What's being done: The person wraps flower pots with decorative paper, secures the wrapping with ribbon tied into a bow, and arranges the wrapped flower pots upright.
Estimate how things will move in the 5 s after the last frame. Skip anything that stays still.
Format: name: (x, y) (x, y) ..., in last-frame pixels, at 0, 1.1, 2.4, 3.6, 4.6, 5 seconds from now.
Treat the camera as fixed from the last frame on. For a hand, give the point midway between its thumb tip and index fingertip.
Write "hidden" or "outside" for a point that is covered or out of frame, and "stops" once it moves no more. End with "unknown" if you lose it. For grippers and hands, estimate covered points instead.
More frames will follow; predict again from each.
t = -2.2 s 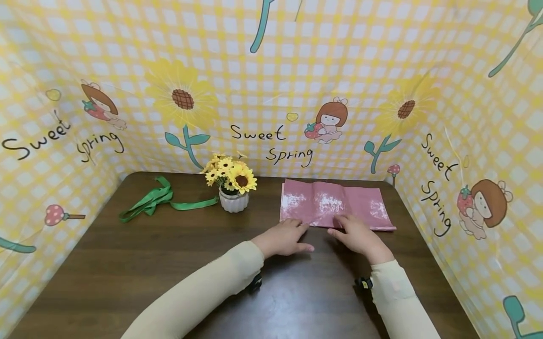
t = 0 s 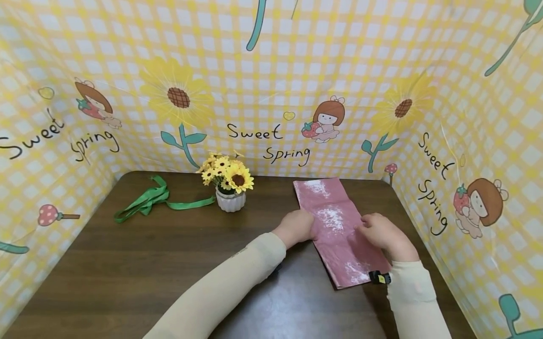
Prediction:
pink wrapping paper: (338, 226) (339, 221) (335, 225) (336, 228) (307, 227) (304, 226)
left hand: (301, 231) (297, 225) (298, 226) (319, 212) (267, 211) (252, 222)
right hand: (347, 223) (353, 220) (338, 224) (332, 234) stops

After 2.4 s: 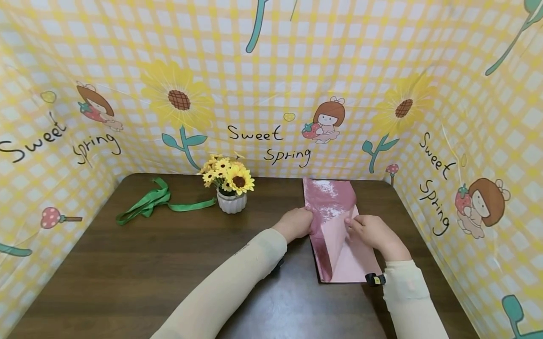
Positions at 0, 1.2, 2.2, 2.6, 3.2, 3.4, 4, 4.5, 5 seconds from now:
pink wrapping paper: (336, 226) (337, 228) (308, 228) (304, 227) stops
left hand: (299, 227) (320, 213) (268, 212) (253, 223) (244, 236) (245, 238) (252, 240) (241, 216) (219, 191)
right hand: (339, 225) (333, 234) stops

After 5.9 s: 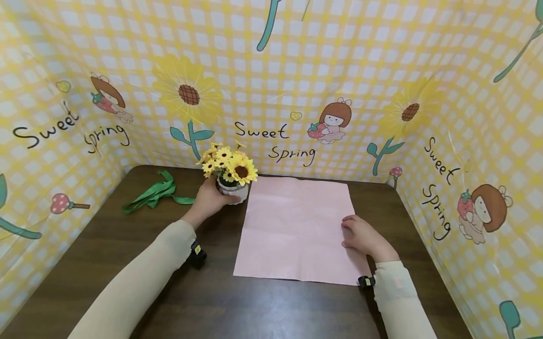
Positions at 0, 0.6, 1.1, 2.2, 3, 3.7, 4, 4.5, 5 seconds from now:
pink wrapping paper: (299, 227) (272, 238) (264, 243) stops
white pot of yellow sunflowers: (231, 175) (253, 191) (269, 212) (265, 214) (265, 213) (266, 211) (265, 212) (274, 208) (290, 209)
left hand: (224, 184) (247, 197) (260, 218) (252, 222) (252, 221) (250, 221) (250, 221) (254, 220) (262, 218)
right hand: (331, 232) (307, 239) (297, 243) (297, 244) (297, 243) (256, 219) (260, 218) (261, 214) (275, 211)

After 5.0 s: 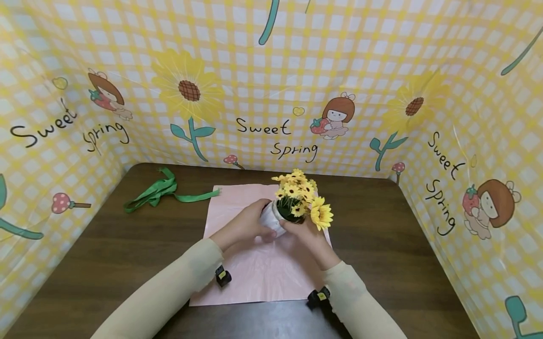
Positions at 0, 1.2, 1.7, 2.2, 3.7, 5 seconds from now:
white pot of yellow sunflowers: (294, 206) (316, 209) (320, 217) (325, 221) (325, 228) (324, 227)
left hand: (265, 216) (282, 218) (286, 220) (290, 221) (214, 207) (208, 218)
right hand: (279, 208) (271, 210) (286, 221) (294, 223) stops

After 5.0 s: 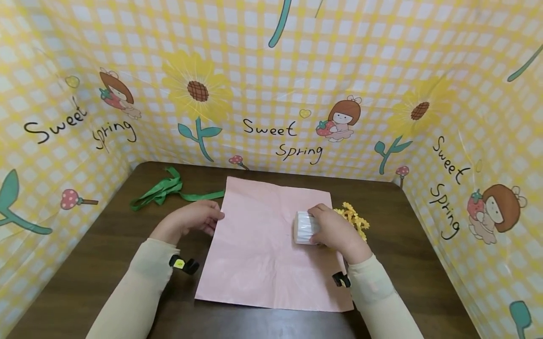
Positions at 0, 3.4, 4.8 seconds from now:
pink wrapping paper: (277, 239) (287, 240) (293, 238)
white pot of yellow sunflowers: (328, 228) hidden (316, 217)
left hand: (214, 217) (273, 223) (275, 223)

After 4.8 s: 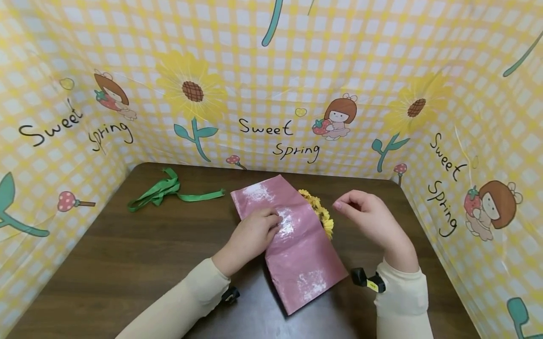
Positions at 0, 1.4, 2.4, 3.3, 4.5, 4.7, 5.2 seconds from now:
pink wrapping paper: (290, 237) (284, 222) (279, 221) (278, 222) (279, 222) (281, 223) (285, 218)
white pot of yellow sunflowers: (312, 216) (283, 199) (286, 199) (287, 199) (278, 197) stops
left hand: (272, 223) (261, 220) (211, 221) (212, 208) (273, 229) stops
right hand: (324, 207) (269, 222) (268, 224) (269, 223) (301, 208) (321, 211) (332, 207)

